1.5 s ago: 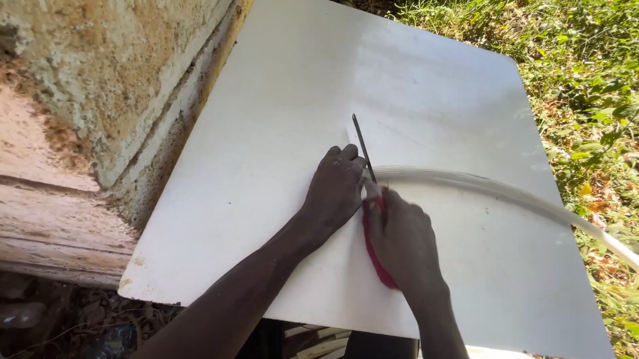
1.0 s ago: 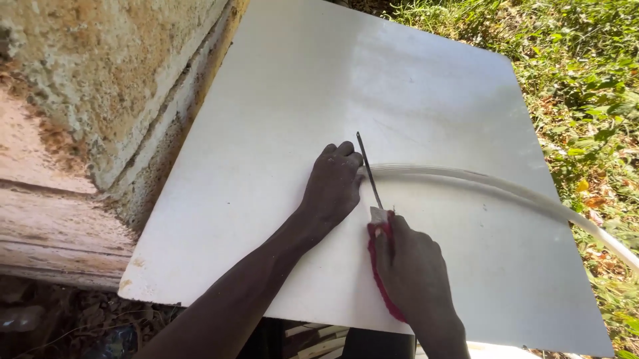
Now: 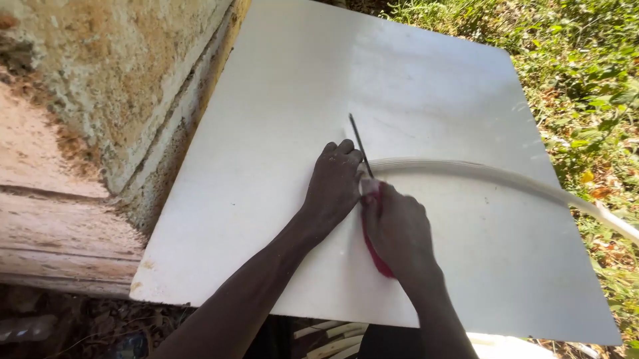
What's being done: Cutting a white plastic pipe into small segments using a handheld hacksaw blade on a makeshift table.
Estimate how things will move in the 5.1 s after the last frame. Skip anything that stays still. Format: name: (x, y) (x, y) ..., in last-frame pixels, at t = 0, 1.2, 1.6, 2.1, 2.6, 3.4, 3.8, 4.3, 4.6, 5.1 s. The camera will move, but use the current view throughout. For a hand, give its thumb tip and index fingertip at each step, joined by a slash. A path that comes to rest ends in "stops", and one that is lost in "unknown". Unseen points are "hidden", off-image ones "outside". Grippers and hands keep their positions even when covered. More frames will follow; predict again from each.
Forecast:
hacksaw blade with red cloth handle: (371, 185) (364, 174) (360, 175) (353, 162) (363, 198) (359, 205) (354, 201) (354, 197) (348, 195) (353, 199)
long curved white plastic pipe: (494, 174) (491, 171) (486, 158) (488, 144) (484, 138) (483, 132) (479, 130) (472, 119) (470, 113) (475, 114)
left hand: (359, 172)/(361, 164) (354, 166)/(355, 163) (349, 157)/(348, 159) (342, 155)/(344, 153) (336, 151)/(335, 146) (327, 151)/(328, 149) (321, 151)/(326, 148) (324, 148)/(327, 143) (315, 138)/(315, 135) (319, 142)/(316, 138)
right hand: (374, 203)/(380, 204) (366, 193)/(371, 195) (366, 192)/(373, 190) (356, 181)/(362, 179) (364, 212)/(370, 212) (361, 215)/(367, 218) (358, 213)/(364, 215) (356, 203)/(361, 214) (356, 209)/(358, 215) (359, 218)/(361, 210)

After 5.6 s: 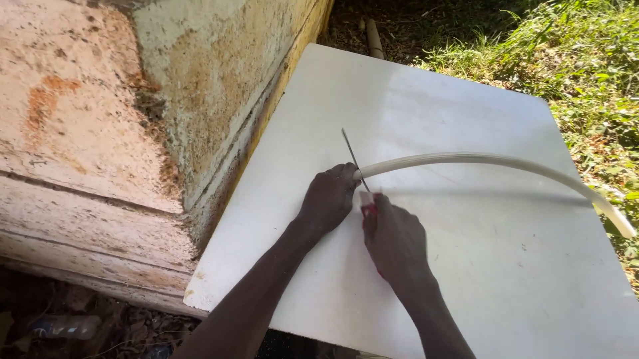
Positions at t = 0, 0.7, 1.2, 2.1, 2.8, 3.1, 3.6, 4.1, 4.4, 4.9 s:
hacksaw blade with red cloth handle: (368, 197) (379, 230) (369, 205) (357, 206) (344, 215) (345, 237) (404, 237) (419, 257) (510, 297) outside
long curved white plastic pipe: (504, 162) (501, 158) (500, 163) (488, 163) (478, 163) (489, 180) stops
small white pipe offcut: hidden hidden hidden hidden hidden hidden (326, 141) (527, 3) hidden hidden
left hand: (356, 177)/(355, 176) (351, 175)/(353, 175) (353, 179)/(349, 186) (340, 172)/(336, 177) (329, 164)/(317, 181) (311, 149)/(308, 176) (323, 145)/(329, 147) (448, 65)/outside (616, 203)/(638, 200) outside
right hand: (373, 218)/(379, 210) (381, 244)/(385, 236) (374, 219)/(377, 220) (364, 227)/(367, 220) (350, 231)/(350, 232) (358, 253)/(356, 249) (406, 263)/(399, 253) (420, 272)/(418, 250) (498, 317)/(483, 323) outside

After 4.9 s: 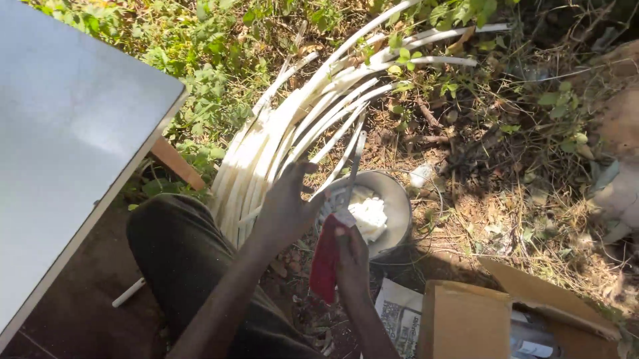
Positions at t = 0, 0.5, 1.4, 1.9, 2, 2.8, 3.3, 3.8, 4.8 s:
hacksaw blade with red cloth handle: (343, 211) (312, 202) (276, 192) (279, 190) (278, 191) (267, 181) outside outside outside
short white pipe segment: hidden hidden hidden (372, 203) (365, 197) (247, 227) outside hidden outside
left hand: (323, 189)/(317, 175) (318, 213)/(321, 225) (284, 205)/(288, 206) (286, 205)/(292, 203) (286, 204)/(292, 203) (271, 207)/(273, 179) outside unknown
right hand: (339, 227)/(328, 224) (327, 205)/(313, 206) (361, 225)/(358, 214) (376, 213)/(369, 201) (366, 205)/(367, 195) (283, 218)/(276, 202) (25, 266)/outside outside outside

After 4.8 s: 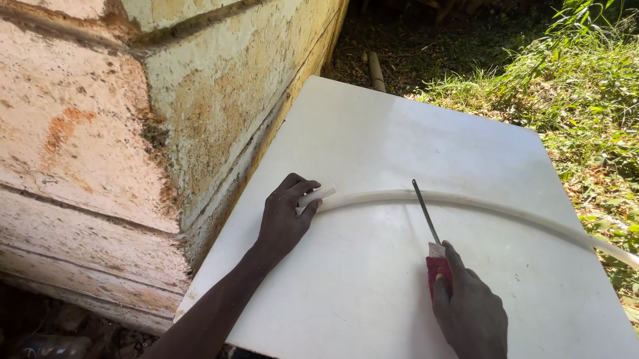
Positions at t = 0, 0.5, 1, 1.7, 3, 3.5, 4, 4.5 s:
hacksaw blade with red cloth handle: (437, 248) (449, 245) (444, 251) (416, 252) (374, 256) stops
short white pipe segment: (318, 195) (318, 193) (325, 203) (327, 203) (328, 187) (314, 178) (318, 182) hidden
left hand: (317, 201)/(319, 187) (314, 200)/(317, 184) (330, 210)/(334, 196) (333, 209)/(332, 200) (313, 195)/(330, 172) (307, 190)/(308, 177) (321, 190)/(325, 177) (342, 198)/(339, 203)
right hand: (446, 279)/(448, 243) (453, 279)/(457, 244) (453, 281)/(455, 251) (422, 285)/(423, 244) (385, 286)/(379, 247) stops

